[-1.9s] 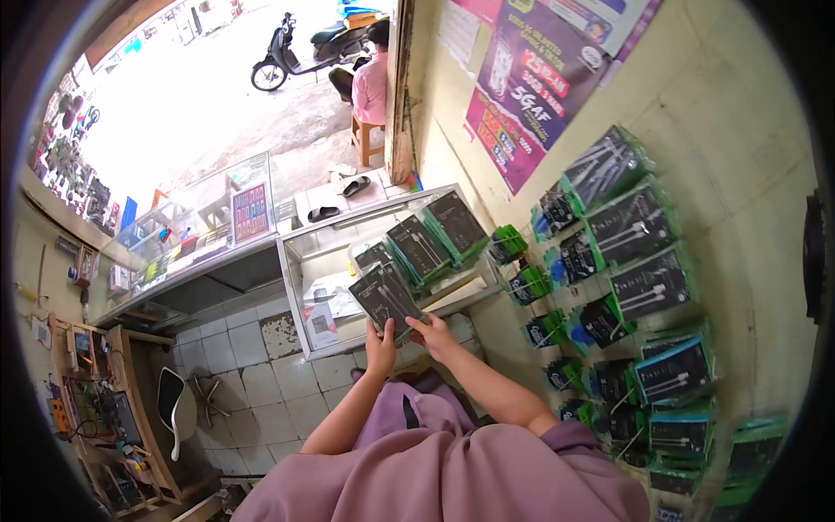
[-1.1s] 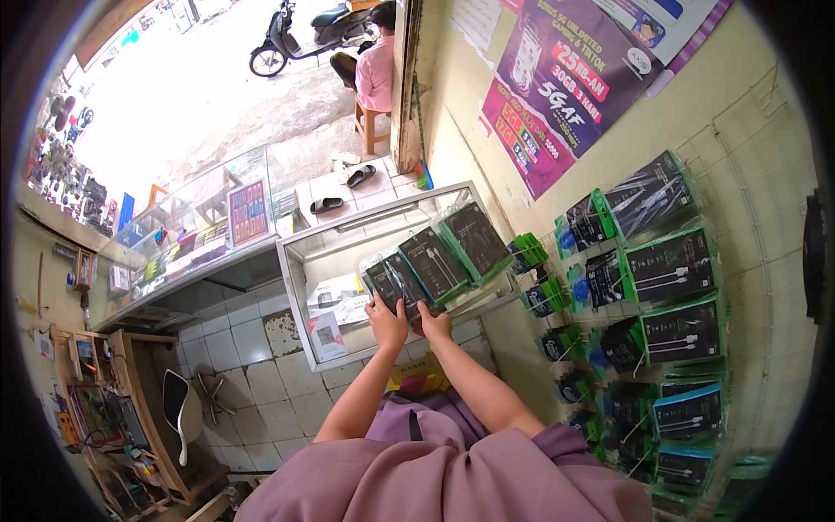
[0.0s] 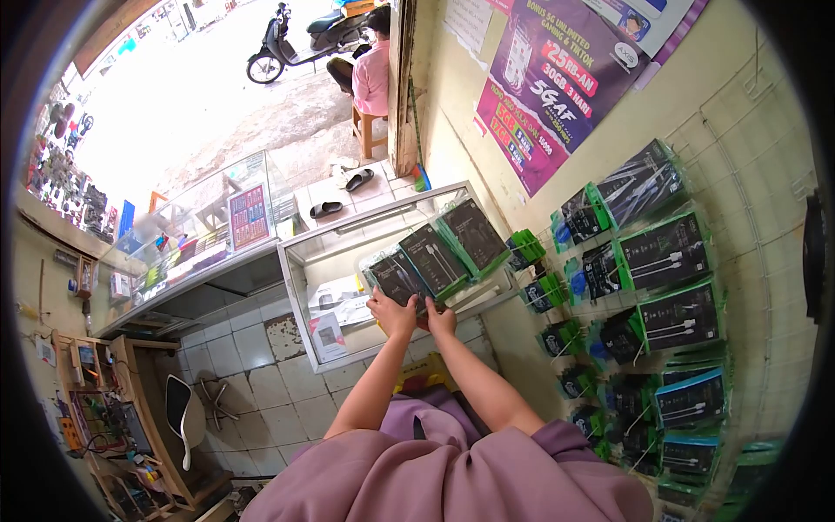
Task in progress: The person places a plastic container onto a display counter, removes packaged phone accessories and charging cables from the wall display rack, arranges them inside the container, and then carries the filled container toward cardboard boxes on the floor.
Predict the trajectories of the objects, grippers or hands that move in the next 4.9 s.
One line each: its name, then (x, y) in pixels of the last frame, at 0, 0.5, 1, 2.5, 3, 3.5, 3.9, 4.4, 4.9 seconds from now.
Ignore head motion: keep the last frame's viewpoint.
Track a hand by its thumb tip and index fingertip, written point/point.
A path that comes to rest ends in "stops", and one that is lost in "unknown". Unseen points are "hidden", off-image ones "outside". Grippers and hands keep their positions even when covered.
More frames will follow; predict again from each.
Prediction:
left hand: (414, 298)/(374, 288) (422, 309)/(382, 298) (423, 313)/(379, 301) unknown
right hand: (425, 301)/(433, 310) (436, 319)/(448, 313) (448, 325)/(458, 318) unknown

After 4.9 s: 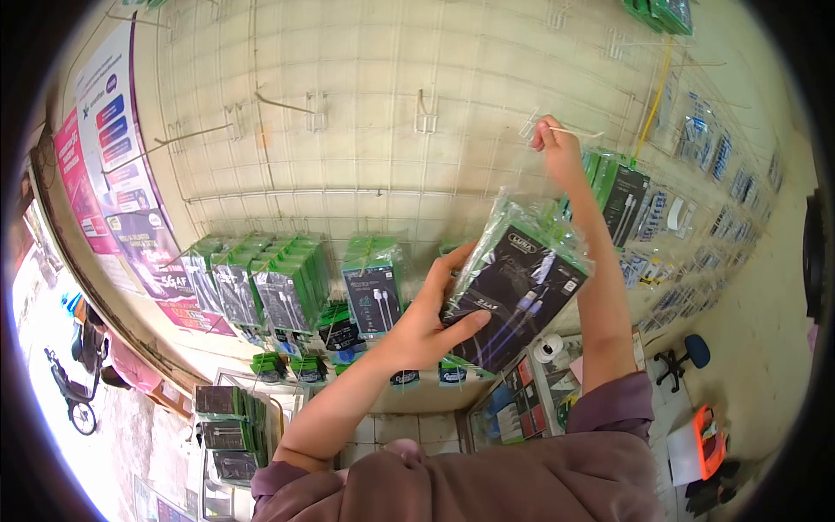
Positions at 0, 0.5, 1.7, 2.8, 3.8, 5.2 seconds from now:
stack of green-edged black packs with purple cable picture: (514, 290) (407, 307) (221, 445) (211, 437) (231, 444) (256, 474)
clear plastic container of cable packs: (240, 435) (240, 435) (240, 435) (240, 435) (237, 434) (269, 459)
left hand: (486, 317)/(474, 249) (382, 330)/(366, 269) (222, 449)/(216, 457) (213, 445)/(205, 452) (223, 478)/(237, 484) (242, 487)/(252, 496)
right hand: (542, 123)/(538, 136) (550, 118)/(550, 135) (227, 439)/(229, 428) (216, 433)/(213, 419) (219, 373)/(232, 389) (266, 415)/(287, 413)

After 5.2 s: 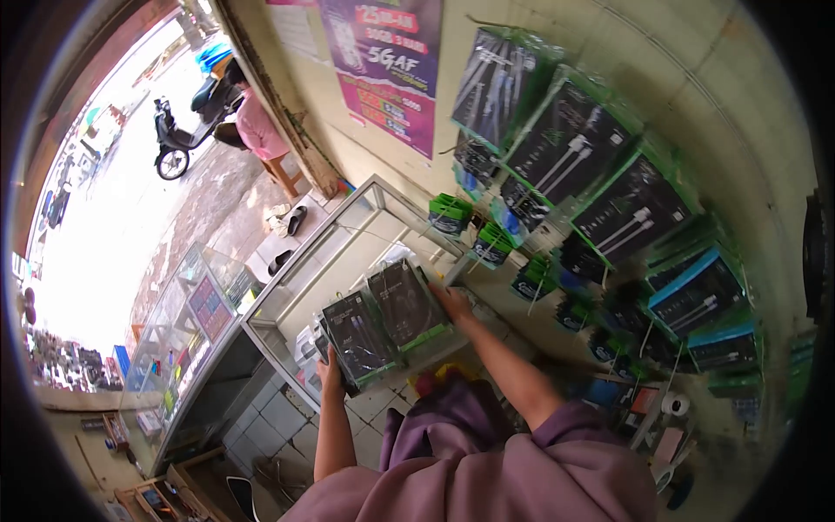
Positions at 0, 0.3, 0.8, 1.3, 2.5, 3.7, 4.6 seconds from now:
stack of green-edged black packs with purple cable picture: (359, 338) (409, 366) (467, 387) (477, 368) (429, 480) outside outside
clear plastic container of cable packs: (385, 325) (436, 357) (492, 383) (495, 373) (426, 494) outside outside
left hand: (330, 346)/(331, 350) (380, 367)/(370, 367) (443, 380)/(423, 367) (457, 359)/(443, 349) (433, 475)/(438, 463) outside outside
right hand: (431, 287)/(447, 288) (496, 339)/(504, 335) (554, 392)/(557, 387) (538, 393)/(544, 392) outside outside outside

